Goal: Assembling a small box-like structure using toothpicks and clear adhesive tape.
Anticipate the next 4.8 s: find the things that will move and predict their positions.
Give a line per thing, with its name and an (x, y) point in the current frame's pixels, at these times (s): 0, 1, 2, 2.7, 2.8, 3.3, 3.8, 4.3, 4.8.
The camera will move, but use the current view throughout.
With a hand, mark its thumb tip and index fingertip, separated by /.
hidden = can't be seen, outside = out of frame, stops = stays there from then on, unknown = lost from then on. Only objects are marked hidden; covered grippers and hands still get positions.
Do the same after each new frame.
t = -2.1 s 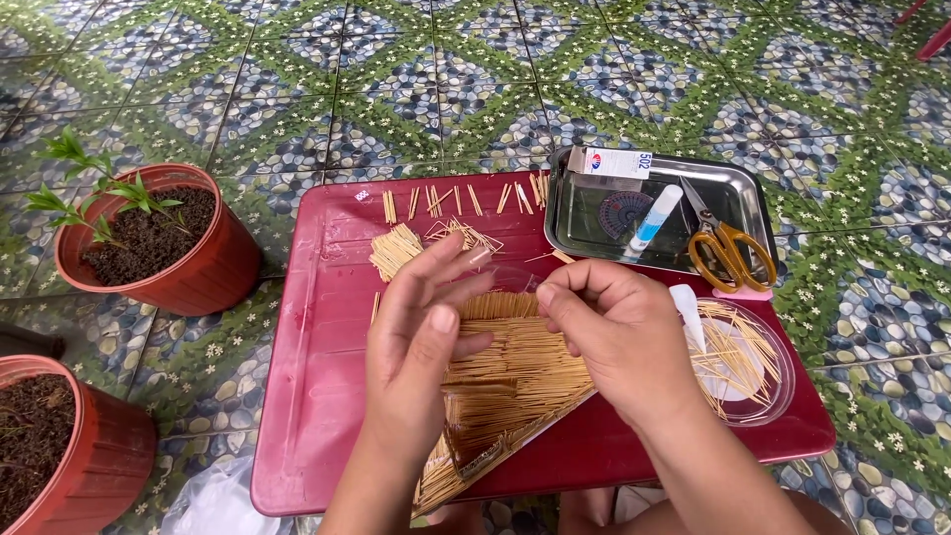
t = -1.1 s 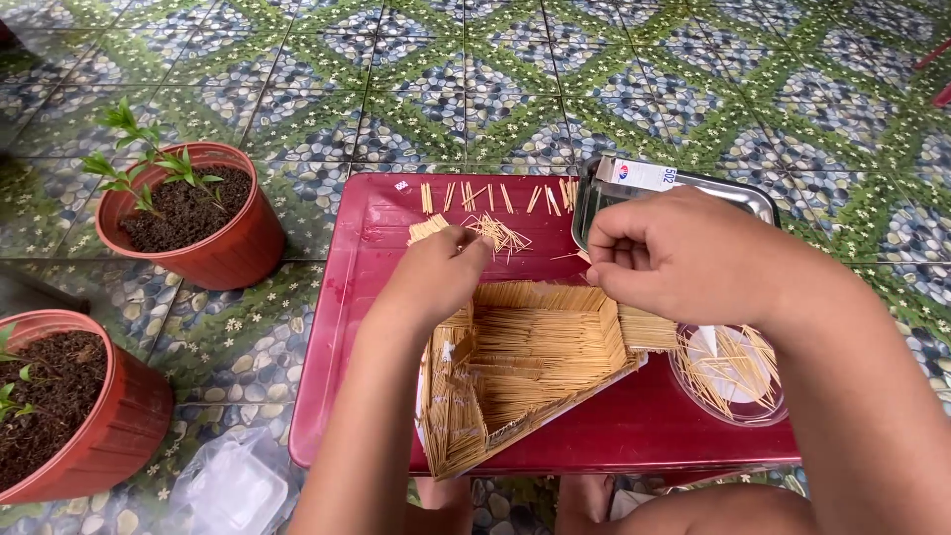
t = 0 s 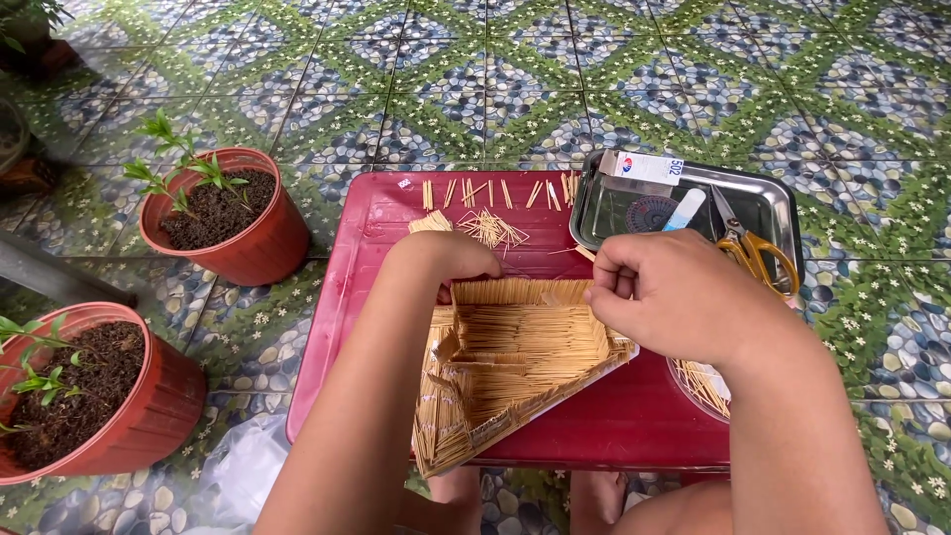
flat toothpick panel: hidden hidden hidden hidden hidden (481, 271) (479, 256) (510, 264) (524, 269)
left hand: (489, 276)/(470, 293) (515, 280)/(484, 279) (502, 267)/(483, 271) (495, 267)/(479, 266) (498, 266)/(478, 268) (518, 268)/(451, 234) (461, 271)/(454, 260) (488, 272)/(491, 262) (495, 274)/(505, 273)
right hand: (610, 303)/(614, 304) (602, 304)/(607, 307) (600, 303)/(608, 306) (598, 303)/(606, 306) (600, 304)/(608, 307) (592, 302)/(610, 314) (571, 311)/(584, 317) (567, 318)/(579, 326) (563, 319)/(578, 324)

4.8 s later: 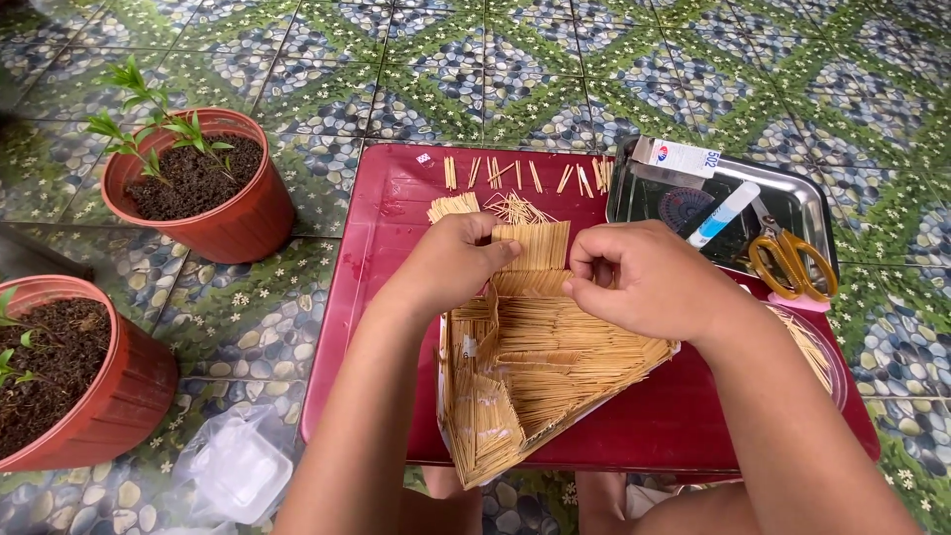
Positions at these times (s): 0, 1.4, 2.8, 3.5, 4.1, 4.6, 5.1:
flat toothpick panel: (530, 247) (481, 254) (484, 252) stops
left hand: (502, 253)/(511, 252) (458, 281)/(473, 266) (469, 282)/(481, 267) (468, 283)/(481, 267) (469, 288)/(478, 271) (479, 293)/(490, 263) (477, 284)/(492, 260)
right hand: (578, 292)/(594, 295) (516, 292)/(525, 274) (507, 280)/(526, 266) (508, 281)/(527, 262) (509, 280)/(526, 248) (507, 275)/(522, 246) (500, 277)/(522, 250)

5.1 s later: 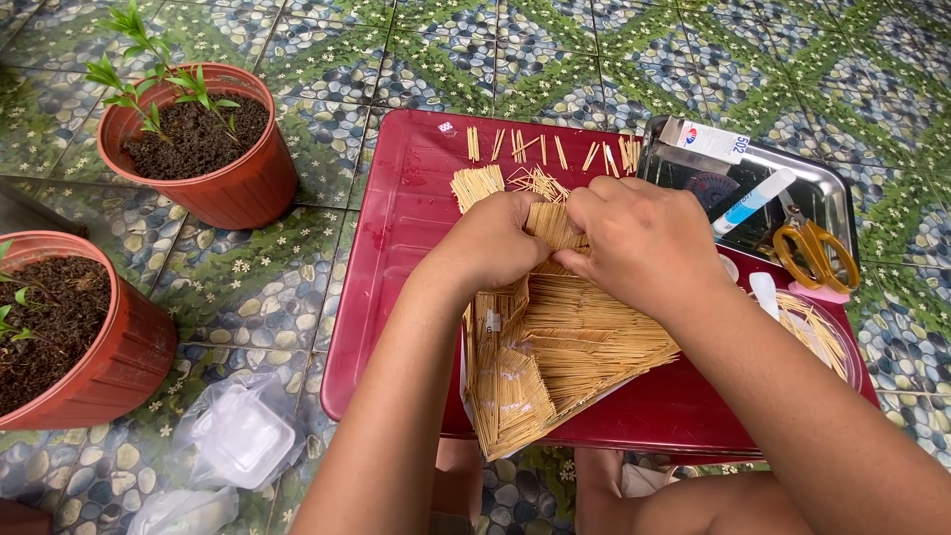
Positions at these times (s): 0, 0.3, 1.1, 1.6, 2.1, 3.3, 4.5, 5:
left hand: (539, 255)/(553, 233) (540, 242)/(554, 230) (551, 256)/(548, 234) (539, 267)/(549, 231) (539, 270)/(543, 230) (548, 268)/(549, 239) (550, 257)/(544, 243) (553, 242)/(555, 236)
right hand: (560, 252)/(593, 227) (565, 256)/(591, 226) (567, 256)/(596, 232) (594, 272)/(623, 212) (571, 280)/(587, 210) (576, 267)/(570, 228) (577, 254)/(575, 244) (578, 251)/(574, 240)

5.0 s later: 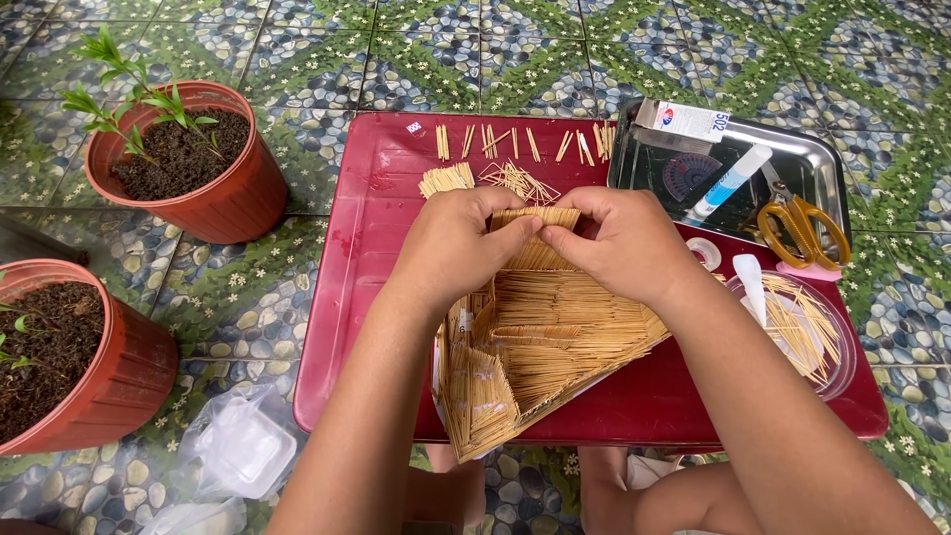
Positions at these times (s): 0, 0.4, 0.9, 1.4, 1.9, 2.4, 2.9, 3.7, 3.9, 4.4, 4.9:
flat toothpick panel: (535, 218) (535, 226) (533, 226) (532, 230) (534, 234) (532, 246) stops
left hand: (523, 231)/(527, 225) (522, 250)/(519, 222) (518, 252)/(516, 231) (511, 251)/(498, 232) (512, 258)/(513, 232) (498, 276)/(522, 241) (512, 258)/(509, 259) (494, 256)/(488, 267) (494, 256)/(495, 267) (490, 243)/(509, 243) (493, 251)/(511, 242)
right hand: (552, 237)/(549, 227) (550, 241)/(549, 223) (551, 254)/(549, 235) (549, 254)/(549, 243) (550, 254)/(545, 239) (561, 255)/(547, 241) (554, 259)/(543, 250) (547, 264)/(545, 255) (549, 264)/(544, 255) (569, 371)/(563, 328) (556, 323)/(563, 325)

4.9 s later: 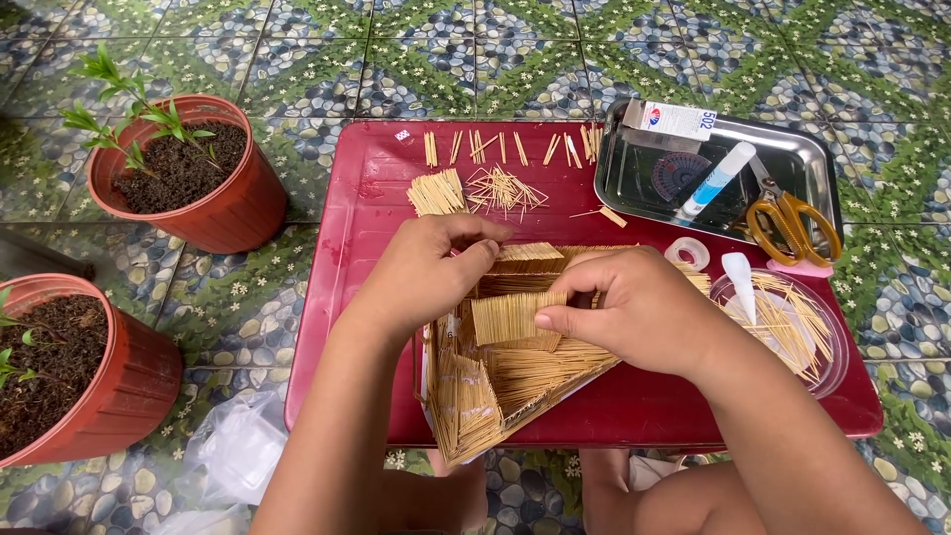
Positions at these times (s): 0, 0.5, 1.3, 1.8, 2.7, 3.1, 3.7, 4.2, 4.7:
flat toothpick panel: (525, 253) (526, 254) (523, 255) (519, 255) (512, 251) stops
taped toothpick panel: (517, 318) (520, 304) (520, 298) (520, 296) (512, 292) stops
left hand: (482, 253)/(502, 243) (482, 255)/(507, 249) (494, 288)/(504, 266) (493, 286)/(499, 258) (474, 286)/(487, 258) (474, 297)/(474, 270) (469, 289)/(467, 269) (470, 289)/(468, 266) (469, 283)/(475, 267)
right hand: (548, 324)/(555, 325) (549, 304)/(551, 305) (553, 295)/(563, 289) (556, 290)/(551, 257) (548, 287)/(540, 257) stops

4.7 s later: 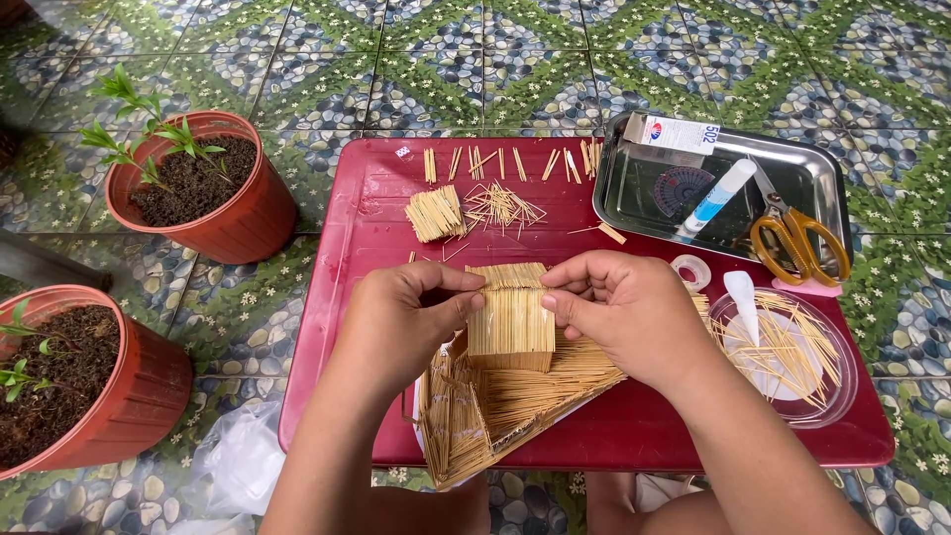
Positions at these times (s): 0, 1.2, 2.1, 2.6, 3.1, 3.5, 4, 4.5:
left hand: (471, 308)/(478, 291) (493, 301)/(499, 285) (477, 306)/(476, 281) stops

